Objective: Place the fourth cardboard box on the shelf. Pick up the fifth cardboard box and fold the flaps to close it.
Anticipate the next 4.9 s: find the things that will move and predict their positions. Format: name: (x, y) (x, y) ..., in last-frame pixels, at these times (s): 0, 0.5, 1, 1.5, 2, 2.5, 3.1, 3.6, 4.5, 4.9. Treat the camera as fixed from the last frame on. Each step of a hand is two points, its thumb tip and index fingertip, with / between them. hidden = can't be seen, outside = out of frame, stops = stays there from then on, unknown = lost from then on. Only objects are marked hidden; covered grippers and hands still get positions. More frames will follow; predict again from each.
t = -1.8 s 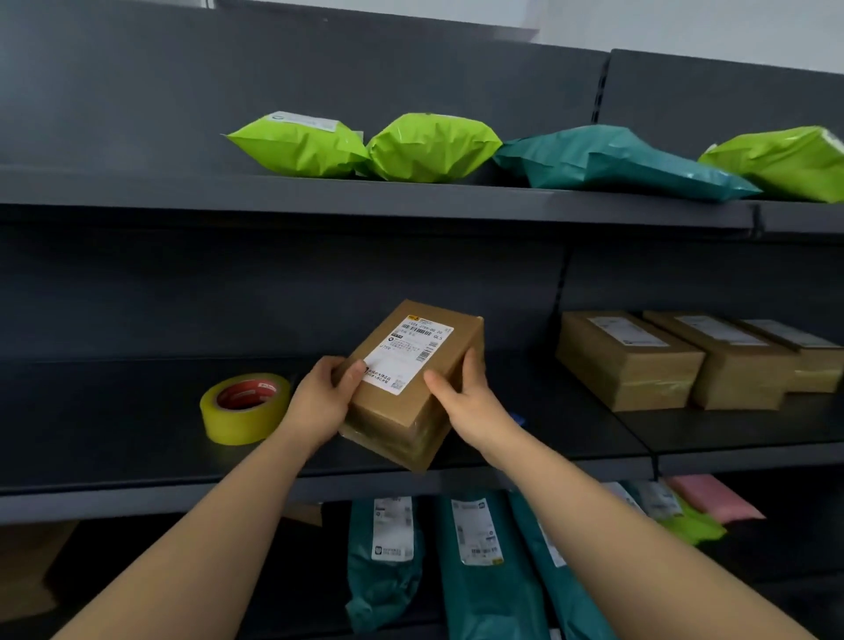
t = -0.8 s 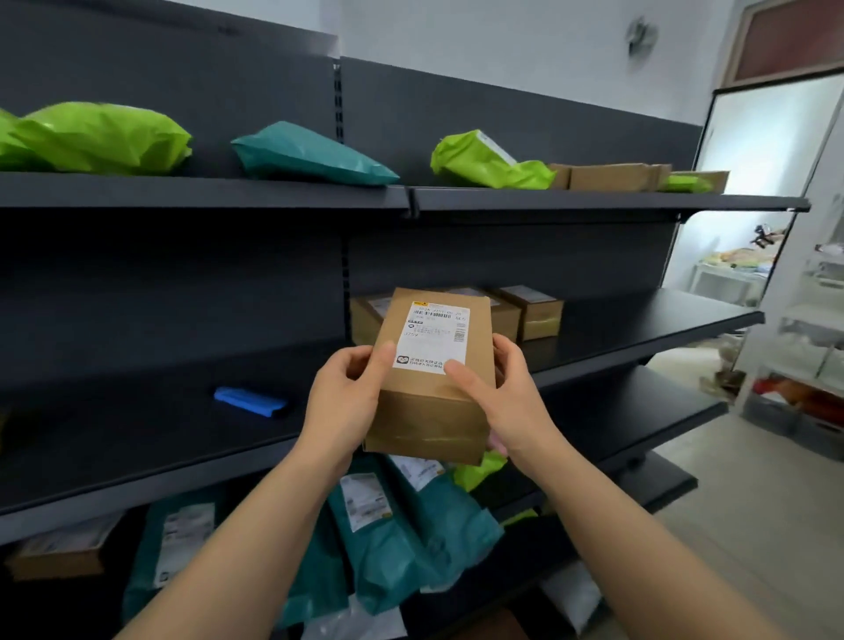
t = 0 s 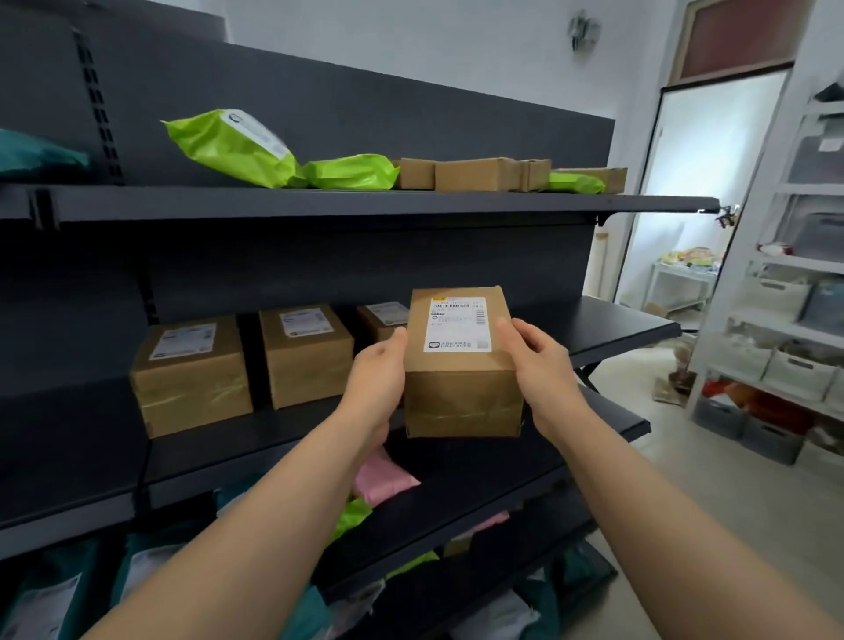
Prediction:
larger taped cardboard box with label: (460, 360) (502, 325) (475, 324) (472, 317) stops
left hand: (400, 327)/(426, 341) (485, 292)/(481, 302) (469, 304)/(462, 304) (473, 302)/(465, 300) (302, 427)/(310, 424) outside outside outside outside outside
right hand: (504, 317)/(504, 314) (530, 282)/(525, 289) (504, 290)/(497, 296) (502, 285)/(498, 281) (354, 410)/(350, 393) outside outside outside outside outside

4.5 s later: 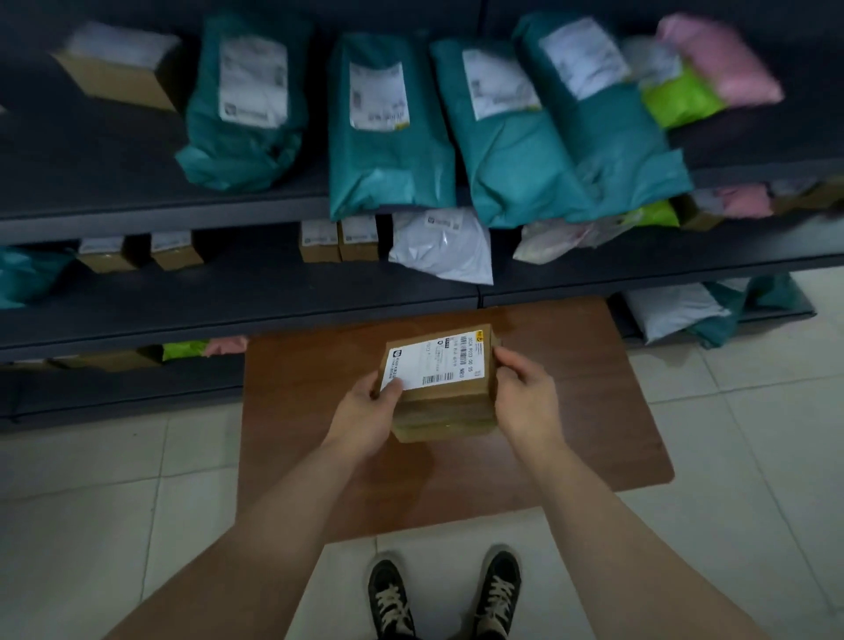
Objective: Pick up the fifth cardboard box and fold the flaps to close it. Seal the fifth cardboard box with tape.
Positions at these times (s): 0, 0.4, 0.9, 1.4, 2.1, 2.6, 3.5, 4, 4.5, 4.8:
small cardboard box with loose flaps: (440, 384) (453, 302) outside hidden hidden hidden outside outside outside outside
left hand: (395, 380)/(383, 373) (403, 305)/(389, 335) unknown
right hand: (502, 369)/(487, 345) (540, 273)/(510, 243) unknown

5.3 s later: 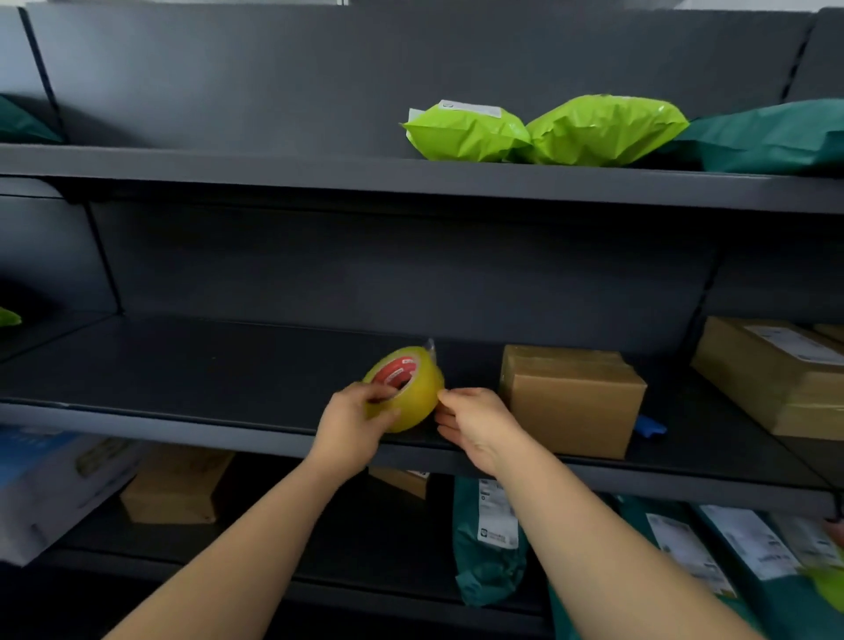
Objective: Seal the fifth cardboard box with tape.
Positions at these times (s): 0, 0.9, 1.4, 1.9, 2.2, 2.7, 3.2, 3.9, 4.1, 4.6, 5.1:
yellow tape roll: (404, 388) (585, 565) (650, 582) (704, 605) (737, 604) (794, 453) (703, 340) (610, 328) (603, 325) stops
left hand: (395, 411)/(397, 392) (525, 510)/(523, 551) (580, 545)/(593, 554) (663, 559)/(645, 554) (682, 527)/(679, 537) (695, 402)/(694, 412) (552, 304)/(535, 309) (497, 346)/(487, 352) (499, 358)/(491, 363) (501, 361)/(500, 373) (497, 356)/(488, 362)
right hand: (435, 393)/(438, 395) (614, 567)/(589, 530) (671, 595)/(643, 546) (734, 606)/(701, 563) (757, 639)/(742, 557) outside/(802, 411) (682, 328)/(690, 286) (578, 309)/(567, 279) (569, 308)/(556, 280) (561, 308)/(550, 283) (561, 311)/(550, 284)

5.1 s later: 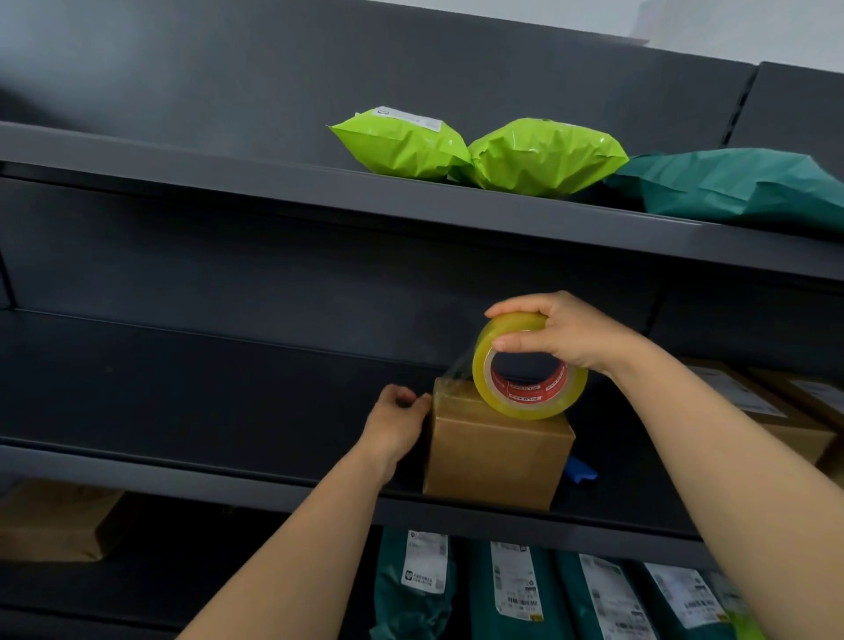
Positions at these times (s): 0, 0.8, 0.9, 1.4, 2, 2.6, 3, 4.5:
small cardboard box with loose flaps: (496, 447) (502, 445) (503, 446) (506, 446) (508, 445) (514, 446) (525, 449) (526, 443)
yellow tape roll: (529, 366) (574, 370) (604, 374) (642, 425) (634, 454) (632, 456) (631, 457) (620, 464)
left hand: (426, 388)/(419, 393) (473, 451)/(456, 376) (474, 451)/(457, 377) (474, 454)/(463, 380) (475, 456)/(463, 381) (505, 421)/(486, 357) (542, 419)/(519, 386) (544, 436)/(533, 373)
right hand: (490, 347)/(481, 316) (546, 352)/(548, 325) (571, 356)/(573, 330) (607, 408)/(598, 376) (606, 443)/(594, 411) (602, 444)/(593, 414) (601, 445)/(592, 417) (581, 412)/(546, 380)

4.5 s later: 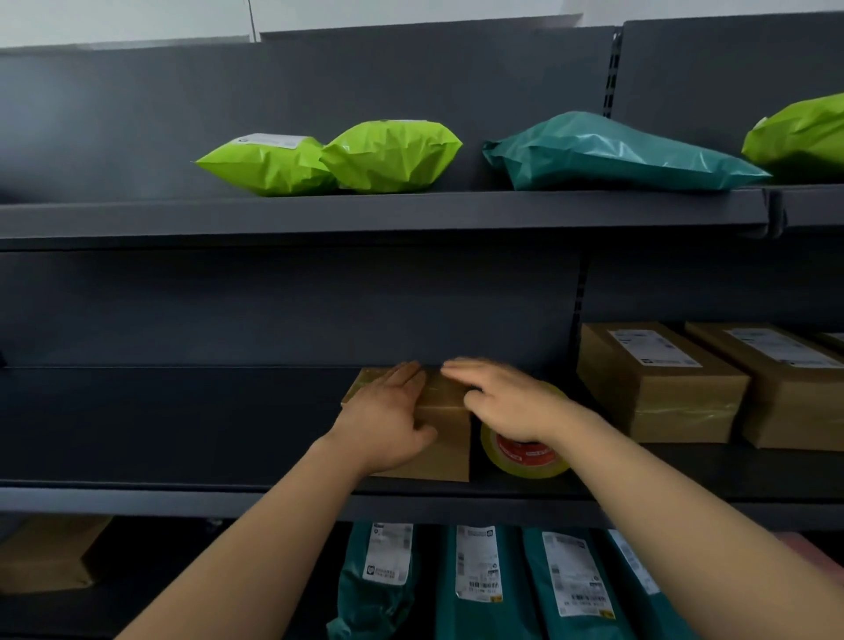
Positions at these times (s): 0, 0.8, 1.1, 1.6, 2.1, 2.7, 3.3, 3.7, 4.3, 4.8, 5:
small cardboard box with loose flaps: (417, 425) (406, 424) (407, 424) (404, 424) (436, 393) (405, 418) (386, 421) (386, 420) (396, 422) (411, 405) (409, 396)
yellow tape roll: (526, 433) (526, 433) (526, 433) (524, 429) (554, 354) (467, 321) (506, 401) (500, 414) (500, 422) (514, 408) (509, 349)
left hand: (434, 416)/(429, 359) (379, 427)/(384, 372) (382, 424)/(392, 369) (433, 404)/(413, 320) (472, 384)/(457, 310) (419, 397)/(405, 330) (372, 414)/(370, 352) (374, 411)/(364, 341) (422, 381)/(430, 342) (455, 395)/(454, 319) (424, 371)/(413, 309)
right hand: (465, 389)/(439, 363) (453, 388)/(436, 376) (452, 386)/(431, 382) (512, 422)/(508, 350) (548, 343)/(551, 300) (468, 305)/(471, 267) (485, 390)/(478, 352) (479, 406)/(475, 366) (478, 412)/(477, 370) (491, 398)/(486, 353) (521, 340)/(523, 314)

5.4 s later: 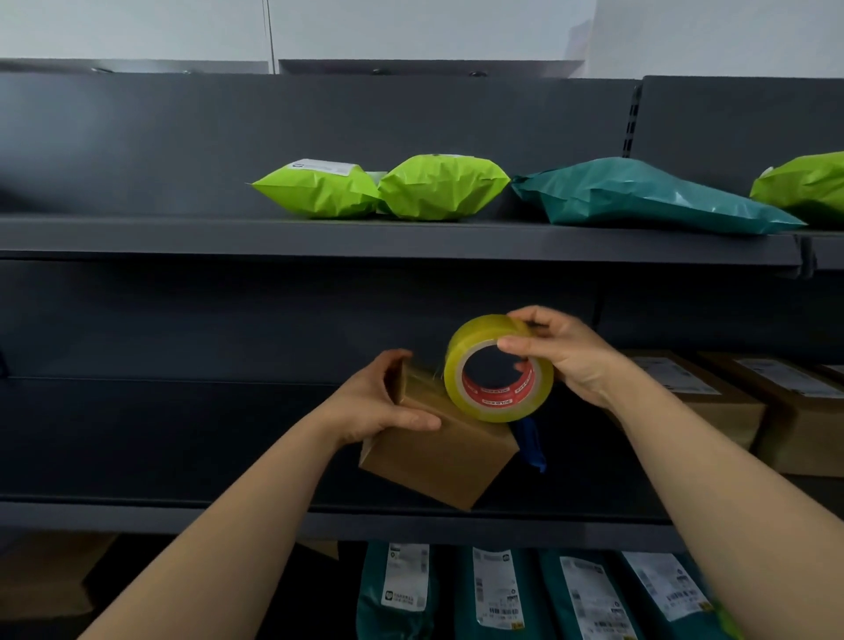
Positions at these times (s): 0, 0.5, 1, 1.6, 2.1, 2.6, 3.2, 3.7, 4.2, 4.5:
small cardboard box with loose flaps: (438, 439) (421, 445) (424, 457) (428, 454) (433, 453) (432, 452) (442, 430) (422, 433) (401, 438) (394, 439)
yellow tape roll: (498, 368) (536, 389) (538, 431) (537, 451) (537, 453) (536, 452) (530, 363) (549, 399) (504, 433) (491, 436)
left hand: (441, 423)/(416, 352) (401, 444)/(390, 379) (396, 464)/(383, 404) (418, 446)/(412, 392) (454, 449)/(456, 396) (479, 459)/(484, 374) (471, 421)/(454, 344) (427, 420)/(418, 351) (394, 430)/(387, 363) (389, 409)/(378, 356)
right hand: (500, 348)/(497, 326) (515, 372)/(508, 348) (515, 422)/(506, 397) (512, 437)/(506, 414) (510, 440)/(505, 416) (505, 442)/(502, 413) (543, 342)/(534, 316) (526, 379)/(516, 356) (482, 419)/(476, 396) (467, 417)/(462, 395)

